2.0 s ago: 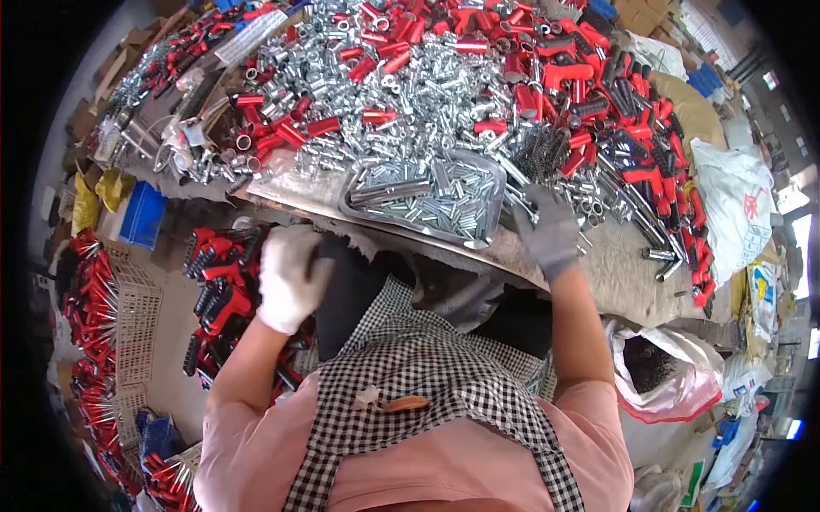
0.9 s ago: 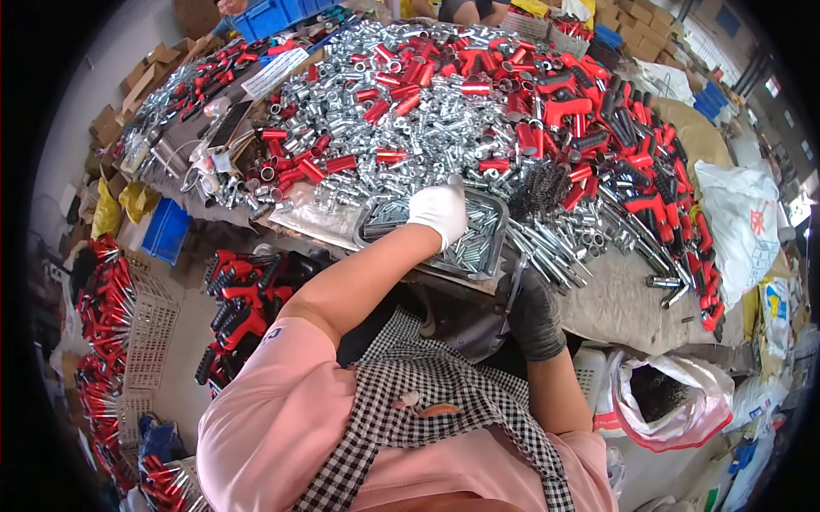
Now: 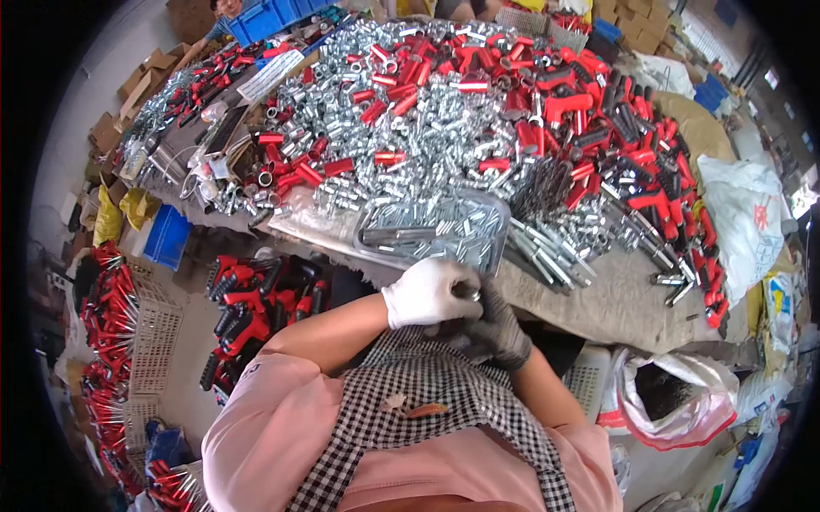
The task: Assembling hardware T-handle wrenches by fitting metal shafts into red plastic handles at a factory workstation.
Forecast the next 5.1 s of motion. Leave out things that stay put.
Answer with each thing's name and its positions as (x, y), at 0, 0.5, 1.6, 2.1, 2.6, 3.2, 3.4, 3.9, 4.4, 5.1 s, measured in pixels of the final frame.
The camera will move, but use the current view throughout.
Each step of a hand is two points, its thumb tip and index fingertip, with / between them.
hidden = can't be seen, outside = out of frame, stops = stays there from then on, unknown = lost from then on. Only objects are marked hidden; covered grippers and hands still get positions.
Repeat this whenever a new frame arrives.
steel piston rod: (534, 283) (558, 269) (508, 319) (501, 312) (502, 307) (528, 313) (523, 324) hidden hidden hidden
short steel bushing: (469, 293) (558, 259) (484, 311) (482, 301) (487, 295) (513, 300) (504, 315) hidden hidden hidden
stepped steel nozzle: hidden hidden (453, 299) (460, 289) (473, 283) (498, 286) (484, 302) hidden hidden hidden
slotted steel tube: (398, 236) (398, 236) (398, 236) (421, 233) (401, 222) (447, 276) (445, 287) (470, 316) (497, 299) (470, 318)
left hand: (476, 310)/(475, 291) (458, 186)/(453, 176) (457, 316)/(467, 292) (415, 244)/(425, 220) (405, 221)/(410, 210) (426, 289)/(442, 280) (413, 285)/(426, 280) (454, 299)/(459, 311) (484, 218)/(490, 210) (461, 289)/(463, 292)
right hand: (459, 328)/(461, 273) (585, 247)/(574, 244) (486, 328)/(489, 288) (488, 322)/(492, 306) (492, 320)/(499, 304) (515, 324)/(523, 306) (508, 334)/(515, 316) (457, 356)/(474, 293) (488, 330)/(489, 304) (462, 343)/(469, 310)

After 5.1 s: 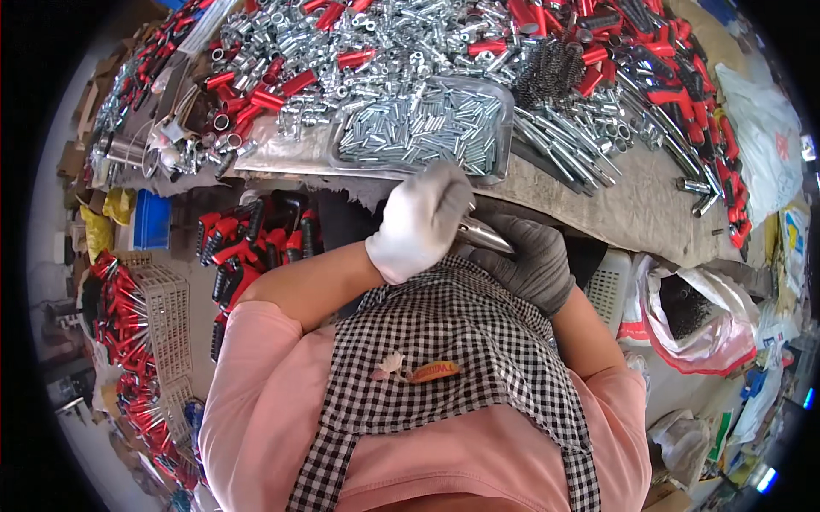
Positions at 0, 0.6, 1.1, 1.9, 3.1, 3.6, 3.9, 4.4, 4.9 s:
slotted steel tube: (480, 236) (479, 248) (461, 251) (465, 191) (440, 205) (438, 196) (434, 212) (452, 218) (464, 204)
red metal sleeve: hidden hidden hidden hidden (385, 143) (398, 130) (386, 152) (430, 168) (443, 148)
left hand: (465, 193)/(468, 197) (447, 253)/(457, 241) (443, 264)/(444, 233) (288, 65)/(256, 63) (360, 139)/(391, 110) (371, 117)/(398, 100) (360, 143)/(387, 115) (404, 150)/(440, 132) (447, 180)/(437, 114)
right hand: (474, 258)/(478, 217) (477, 262)/(483, 231) (471, 268)/(477, 233) (494, 236)/(484, 208) (482, 249)/(452, 228) (473, 242)/(441, 217) (470, 250)/(444, 230) (472, 240)/(444, 213) (472, 223)/(452, 201)

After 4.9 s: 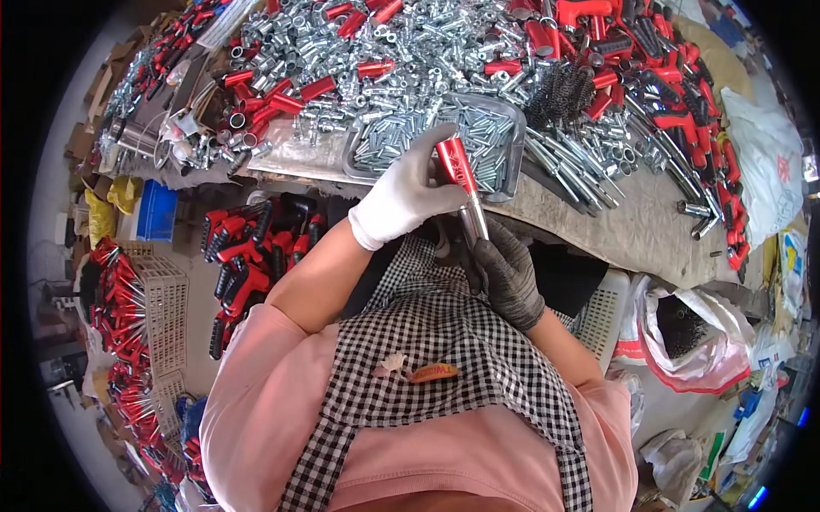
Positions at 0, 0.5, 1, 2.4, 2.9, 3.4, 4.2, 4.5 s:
slotted steel tube: (474, 221) (468, 229) (453, 228) (416, 255) (420, 234) (398, 222) (419, 198) (421, 203)
red metal sleeve: (456, 166) (449, 175) (444, 171) (427, 194) (430, 185) (428, 187) (462, 184) (461, 187)
black coil spring: hidden hidden hidden (563, 98) (553, 80) (531, 97) (486, 174) (482, 179)
left hand: (459, 197)/(452, 133) (456, 205)/(454, 150) (421, 124)/(459, 147) (444, 217)/(439, 233) (448, 218)/(441, 226) (442, 214)/(429, 211) (469, 210)/(458, 186) (467, 215)/(454, 192)
right hand: (481, 240)/(461, 217) (471, 252)/(465, 215) (460, 252)/(445, 221) (558, 105)/(577, 89) (544, 87)/(557, 78) (551, 80)/(539, 68) (557, 88)/(562, 41) (598, 45)/(638, 59)

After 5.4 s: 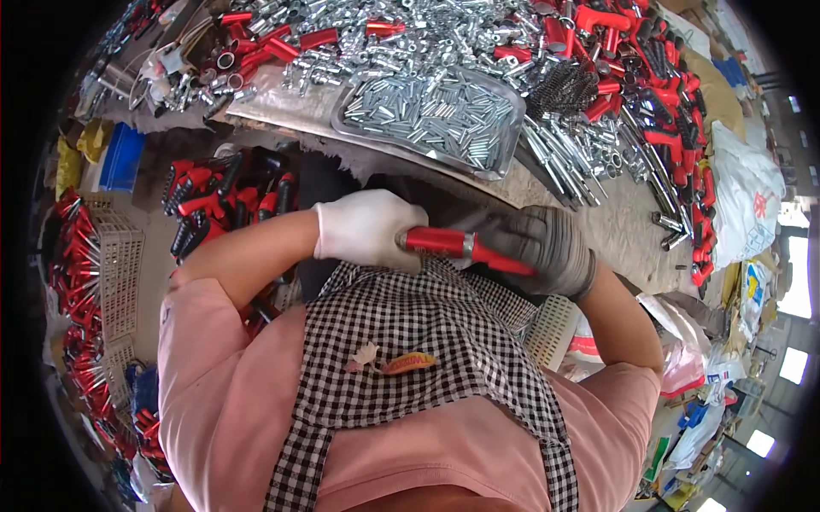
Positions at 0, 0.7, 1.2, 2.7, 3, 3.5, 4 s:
slotted steel tube: (395, 238) (372, 145) (384, 225) (399, 196) (376, 166) (364, 177) (343, 264)
red metal sleeve: (436, 242) (445, 191) (433, 232) (446, 209) (448, 203) (429, 196) (414, 272)
red and black pistol-grip handle: (506, 257) (494, 257) (521, 240) (519, 233) (497, 256) (496, 233) (481, 280)
left hand: (413, 264)/(403, 243) (413, 157)/(413, 149) (397, 270)/(387, 244) (402, 217)/(403, 196) (411, 181)/(410, 170) (398, 184)/(391, 177) (383, 293)/(369, 289)
right hand: (499, 266)/(486, 238) (512, 223)/(447, 206) (494, 263)/(475, 227) (475, 254)/(474, 207) (486, 258)/(463, 215) (537, 245)/(471, 184) (484, 307)/(471, 262)

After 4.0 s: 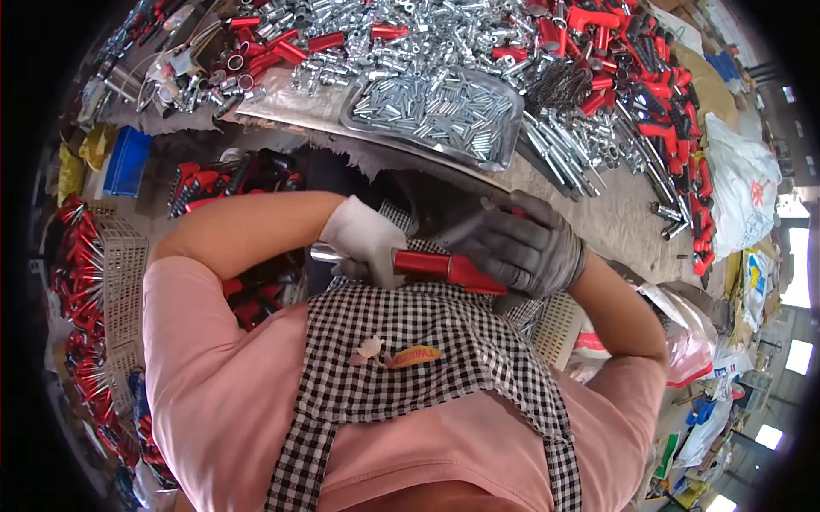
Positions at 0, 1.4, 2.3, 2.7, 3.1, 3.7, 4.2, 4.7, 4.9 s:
stepped steel nozzle: hidden (363, 17) (464, 180) (488, 199) (490, 195) (482, 185) (474, 175) (482, 196) (478, 191)
slotted steel tube: (352, 257) (366, 78) (440, 186) (451, 207) (453, 203) (429, 210) (420, 203) (426, 216) (426, 215)
red metal sleeve: (422, 264) (371, 149) hidden hidden hidden hidden hidden hidden hidden
red and black pistol-grip handle: (487, 269) (376, 212) (347, 239) (363, 241) (364, 239) hidden hidden hidden hidden
left hand: (391, 287)/(377, 283) (345, 54)/(385, 65) (447, 204)/(446, 206) (447, 222)/(447, 222) (455, 218)/(452, 219) (435, 236)/(445, 223) (430, 228)/(431, 218) (439, 243)/(445, 228) (440, 244)/(444, 227)
right hand: (490, 295)/(477, 250) (382, 243)/(377, 179) (479, 179)/(470, 164) (553, 192)/(560, 158) (622, 160)/(621, 155) (462, 240)/(449, 135) (455, 205)/(450, 140) (472, 205)/(479, 138) (458, 218)/(450, 147)

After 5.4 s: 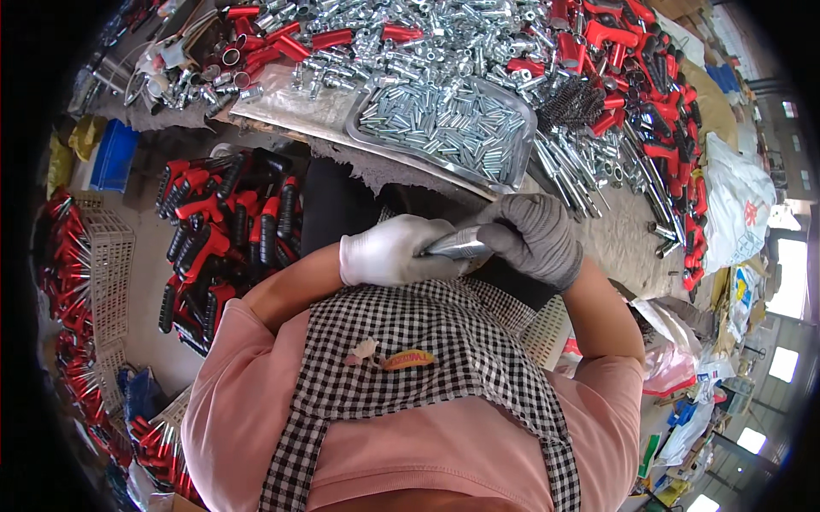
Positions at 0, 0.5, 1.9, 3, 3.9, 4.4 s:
stepped steel nozzle: (488, 233) (483, 245) (455, 196) (280, 146) hidden hidden
slotted steel tube: (439, 248) (431, 247) hidden (350, 191) hidden hidden
red and black pistol-grip handle: hidden hidden hidden (446, 261) (472, 278) (469, 268)
knurled steel end cap: (471, 242) (461, 246) (448, 198) (298, 157) hidden hidden
left hand: (456, 276)/(455, 258) (416, 275)/(432, 263) (440, 219)/(445, 198) (332, 139)/(348, 170) (465, 240)/(473, 243) (438, 210)/(456, 219)
right hand: (476, 250)/(473, 216) (437, 285)/(410, 205) (404, 195)/(404, 187) (428, 285)/(437, 212) (461, 259)/(458, 254) (440, 236)/(444, 219)

